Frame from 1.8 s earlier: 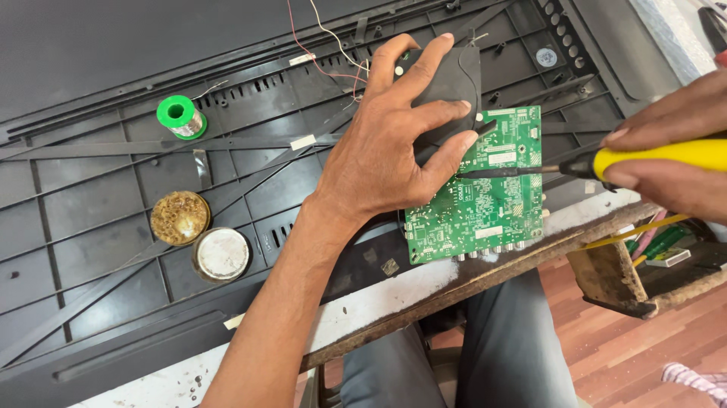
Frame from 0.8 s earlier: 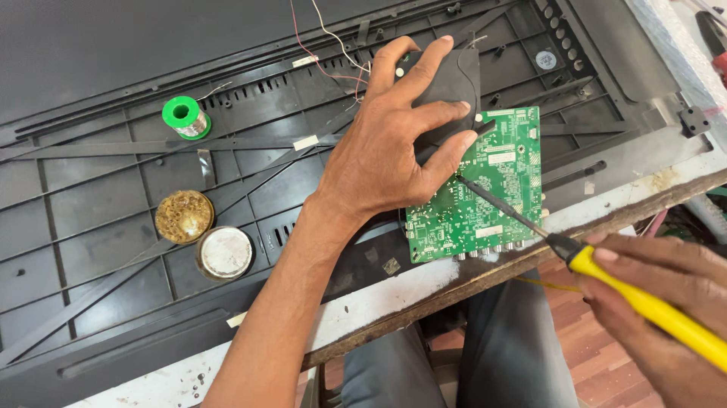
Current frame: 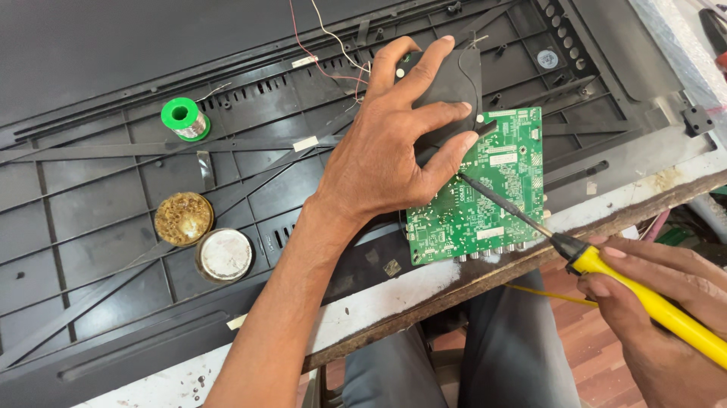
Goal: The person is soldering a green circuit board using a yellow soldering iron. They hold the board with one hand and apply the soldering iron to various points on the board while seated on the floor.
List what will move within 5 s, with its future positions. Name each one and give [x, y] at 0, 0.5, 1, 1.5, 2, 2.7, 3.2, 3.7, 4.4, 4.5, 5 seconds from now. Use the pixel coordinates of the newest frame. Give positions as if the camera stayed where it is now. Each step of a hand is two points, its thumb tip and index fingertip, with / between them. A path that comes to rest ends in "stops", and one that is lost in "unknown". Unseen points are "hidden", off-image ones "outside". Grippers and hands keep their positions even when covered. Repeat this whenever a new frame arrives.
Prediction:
yellow soldering iron: [593, 261] [612, 219] [600, 217] [605, 194] [590, 192] [592, 130] [565, 105] [574, 91] [574, 91] [628, 118] [685, 282]
green circuit board with black cover: [473, 177] [472, 176] [470, 177] [471, 178] [469, 177] [466, 178] [466, 181] [468, 182] [467, 180] [466, 179] [489, 179]
left hand: [467, 146]/[465, 114] [465, 145]/[464, 116] [465, 145]/[463, 116] [465, 142]/[463, 117] [464, 140]/[463, 116] [465, 139]/[461, 121] [464, 141]/[449, 141] [464, 137]/[441, 146] [466, 140]/[446, 147] [469, 149]/[453, 143] [478, 175]/[480, 116]
right hand: [599, 275]/[613, 259] [631, 219]/[616, 211] [603, 247]/[602, 200] [594, 223]/[593, 189] [564, 215]/[573, 172] [581, 147]/[586, 104] [560, 91]/[601, 47] [577, 47]/[604, 31] [580, 56]/[600, 45] [618, 78]/[633, 75] outside/[725, 294]

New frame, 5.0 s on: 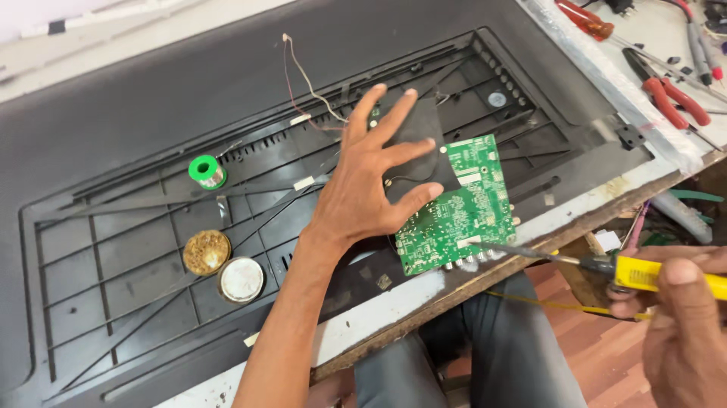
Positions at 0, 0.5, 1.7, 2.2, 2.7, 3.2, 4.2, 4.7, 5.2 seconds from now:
yellow soldering iron: [636, 273] [586, 279] [575, 251] [577, 228] [582, 206] [580, 191] [579, 284] [592, 300] [592, 286]
left hand: [439, 195]/[433, 147] [430, 211]/[420, 114] [431, 186]/[428, 157] stops
right hand: [681, 270]/[672, 280] [588, 284]/[601, 271] [599, 262]/[611, 248] [592, 245]/[589, 220] [598, 206]/[596, 194] [589, 176]/[587, 161] [595, 295]/[602, 288] [601, 310]/[605, 300] [615, 284]/[593, 267]

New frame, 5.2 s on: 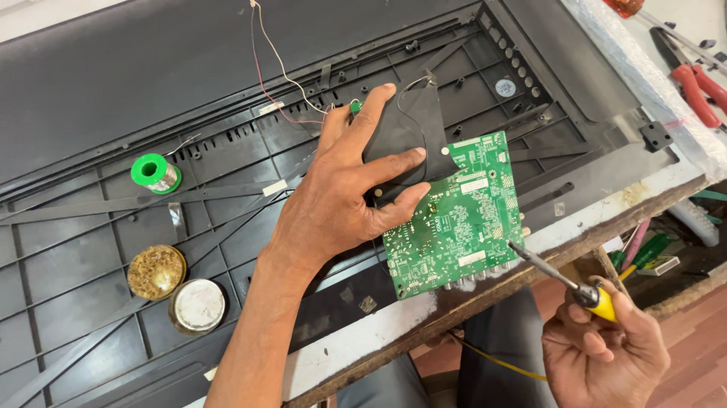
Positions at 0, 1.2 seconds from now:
right hand: [626, 302]/[602, 283] [621, 324]/[613, 316]

